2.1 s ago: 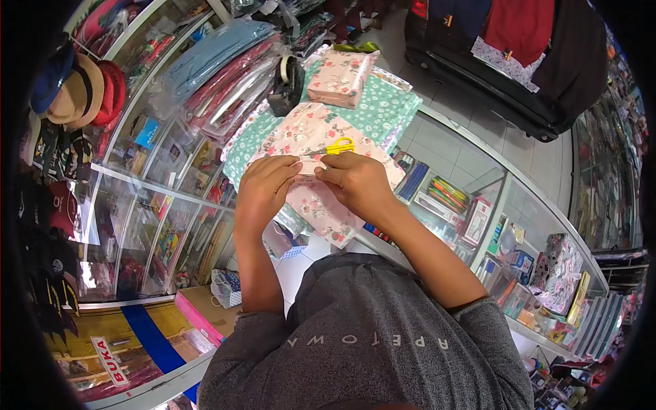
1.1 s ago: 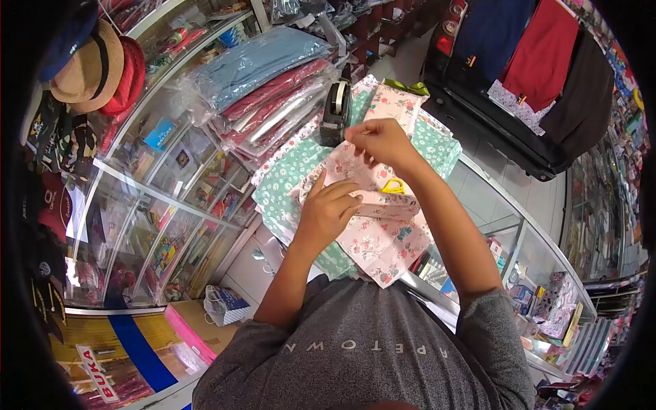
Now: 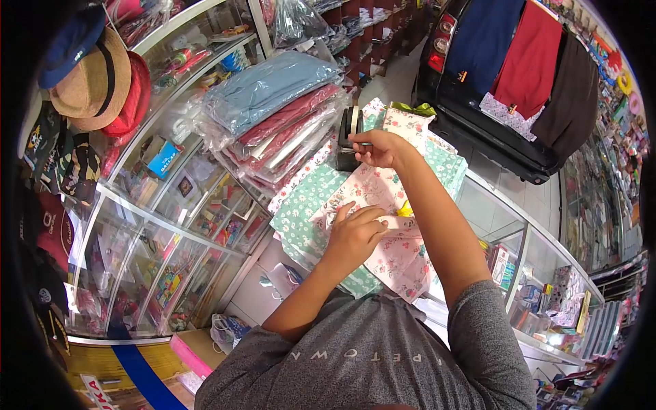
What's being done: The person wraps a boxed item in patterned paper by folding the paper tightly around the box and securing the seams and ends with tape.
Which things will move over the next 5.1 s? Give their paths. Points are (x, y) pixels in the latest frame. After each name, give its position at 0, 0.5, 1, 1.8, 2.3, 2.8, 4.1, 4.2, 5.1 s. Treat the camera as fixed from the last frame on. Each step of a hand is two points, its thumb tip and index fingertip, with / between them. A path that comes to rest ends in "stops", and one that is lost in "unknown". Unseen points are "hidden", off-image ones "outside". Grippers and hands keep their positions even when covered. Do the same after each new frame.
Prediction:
right hand: (346, 135)/(351, 141) (349, 139)/(351, 140) (352, 145)/(351, 145) (345, 150)/(348, 151) (353, 148)/(356, 151) (347, 158)/(346, 161) (351, 136)/(354, 140) (351, 135)/(354, 140) (353, 143)/(359, 150)

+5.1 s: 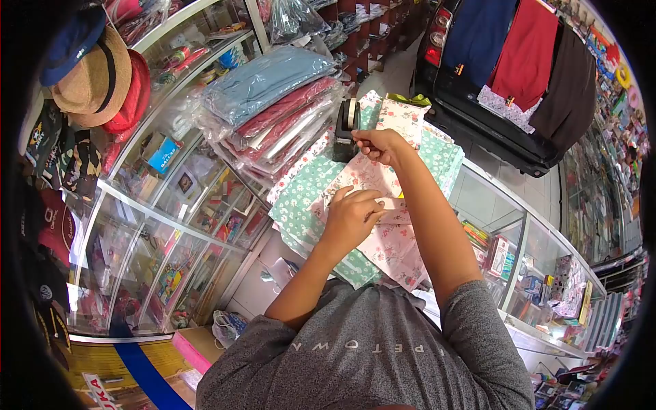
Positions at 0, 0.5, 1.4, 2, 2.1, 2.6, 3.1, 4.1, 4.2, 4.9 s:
brick game box in pink floral wrapping paper: (388, 208) (388, 208) (388, 207) (388, 205) (388, 206) (388, 207) (387, 205) (396, 208) (401, 207) (512, 260)
piece of clear tape: hidden hidden hidden hidden hidden (341, 157) (341, 155) (466, 217) (484, 227) (523, 275)
left hand: (382, 213)/(379, 209) (381, 212)/(379, 209) (383, 211)/(378, 209) (382, 210)/(380, 206) (382, 210)/(380, 206) (382, 211)/(379, 208) (382, 210)/(379, 206) (377, 217)/(377, 206) (380, 214)/(378, 207) (504, 261)/(508, 255)
right hand: (349, 133)/(355, 140) (348, 133)/(344, 144) (344, 149)/(339, 160) (342, 151)/(338, 159) (341, 149)/(336, 157) (340, 157)/(336, 167) (340, 157)/(340, 166) (471, 220)/(468, 218) (487, 230)/(483, 229) (524, 282)/(523, 277)

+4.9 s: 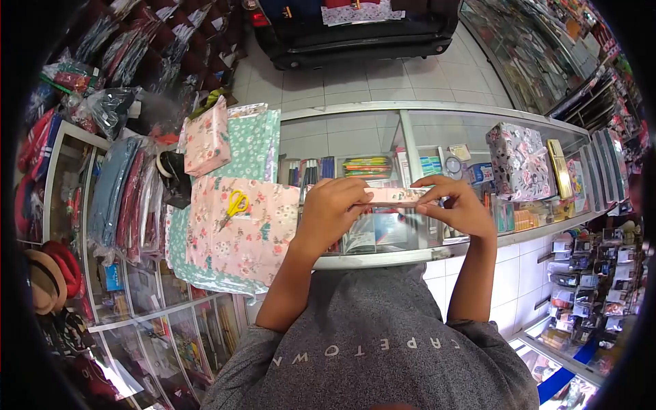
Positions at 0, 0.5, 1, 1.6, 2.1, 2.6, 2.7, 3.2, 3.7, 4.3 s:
brick game box in pink floral wrapping paper: (379, 197) (395, 188) (391, 185) (382, 187) stops
piece of clear tape: (413, 203) (432, 181) (407, 172) (378, 176) (377, 176) (381, 168) (380, 161) (381, 175) (376, 175) (373, 179)
left hand: (367, 204)/(364, 196) (370, 189)/(370, 183) (369, 191)/(372, 182) (374, 178)/(373, 172) (370, 177)/(365, 177) (368, 178)/(368, 164) (367, 177)/(366, 157) (382, 198)/(369, 160) (376, 193)/(369, 161) (376, 189)/(369, 157)
right hand: (420, 211)/(416, 205) (441, 185)/(437, 178) (413, 173)/(412, 175) (389, 184)/(390, 176) (390, 178)/(391, 172) (394, 171)/(395, 168) (399, 168)/(402, 164) (398, 185)/(396, 178) (391, 186)/(389, 177) (388, 190)/(377, 180)

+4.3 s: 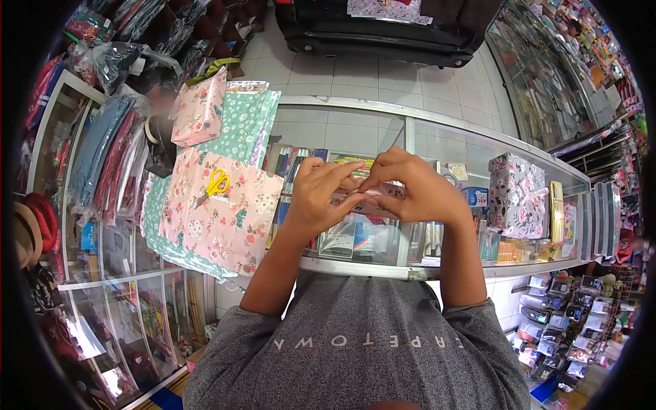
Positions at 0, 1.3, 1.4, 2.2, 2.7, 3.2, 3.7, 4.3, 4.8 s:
brick game box in pink floral wrapping paper: (369, 198) (368, 188) (367, 187) (380, 200) (381, 198) (377, 199) (372, 192) (367, 180) (371, 181)
left hand: (364, 197)/(364, 163) (366, 197)/(361, 166) (366, 198)/(362, 168) (363, 202)/(364, 195) (363, 200)/(360, 196) (364, 200)/(358, 183) (359, 208)/(362, 185) (350, 200)/(351, 182) (362, 205)/(367, 192)
right hand: (377, 201)/(368, 188) (380, 198)/(381, 183) (377, 197)/(380, 187) (371, 188)/(383, 178) (371, 195)/(375, 174) (375, 194)/(374, 174) (392, 207)/(388, 179) (390, 201)/(387, 186) (378, 214)/(386, 188)

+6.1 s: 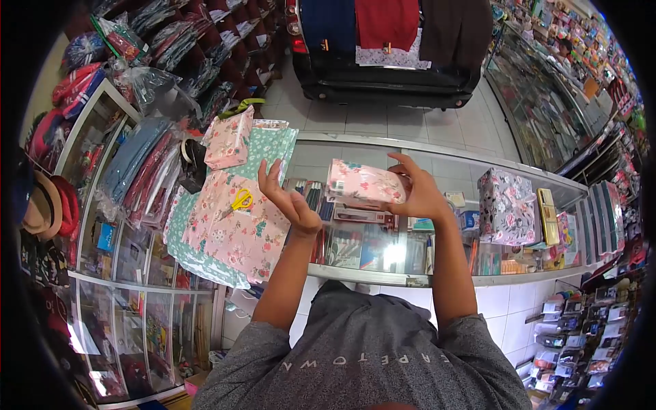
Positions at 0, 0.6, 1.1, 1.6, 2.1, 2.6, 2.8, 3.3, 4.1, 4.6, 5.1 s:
brick game box in pink floral wrapping paper: (367, 183) (382, 186) (339, 166) (359, 196) (376, 221) (372, 222) (358, 187) (380, 114) (400, 109) (395, 110) (377, 93)
left hand: (294, 191)/(271, 165) (402, 233)/(363, 164) (289, 144)/(313, 133) (361, 211)/(342, 150) (371, 251)/(384, 179) (368, 245)/(381, 178) (372, 199)/(347, 147) (412, 150)/(340, 85) (384, 138)/(380, 94) (384, 138)/(377, 96) (383, 126)/(360, 84)
right hand: (390, 206)/(389, 157) (405, 225)/(404, 152) (413, 179)/(409, 155) (419, 195)/(429, 156) (384, 250)/(383, 190) (378, 239)/(380, 185) (377, 229)/(402, 155) (387, 161)/(433, 110) (410, 126)/(410, 89) (415, 126)/(404, 89) (394, 119)/(452, 61)

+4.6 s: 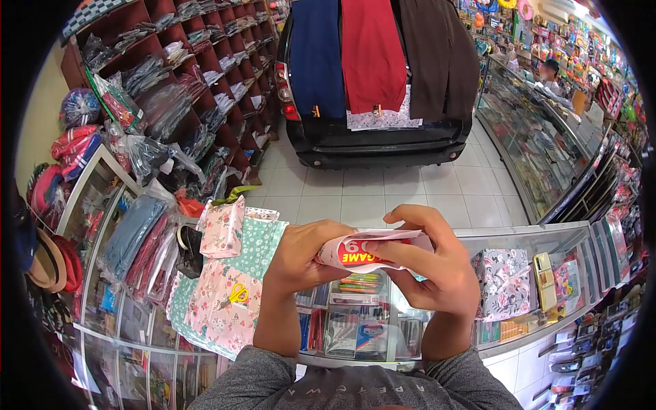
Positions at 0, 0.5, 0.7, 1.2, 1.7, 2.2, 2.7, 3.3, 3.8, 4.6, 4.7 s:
brick game box in pink floral wrapping paper: (369, 251) (350, 235) (353, 224) (351, 249) (355, 251) (351, 250) (351, 246) (360, 252) (369, 271) (364, 285) (365, 284)
left hand: (360, 273)/(352, 231) (358, 263)/(335, 215) (359, 247)/(308, 209) (361, 268)/(308, 245) (311, 266)/(329, 224) (366, 269)/(318, 253) (358, 266)/(323, 249) (352, 262)/(336, 261) (355, 297)/(345, 297) (347, 305)/(340, 286) (347, 307)/(347, 288)
right hand: (389, 267)/(374, 244) (368, 260)/(429, 205) (368, 256)/(417, 214) (365, 275)/(400, 237) (373, 273)/(382, 248) (373, 270)/(374, 246) (369, 271)/(377, 246) (383, 266)/(384, 264) (381, 301)/(386, 292) (380, 312)/(377, 310) (382, 312)/(377, 311)

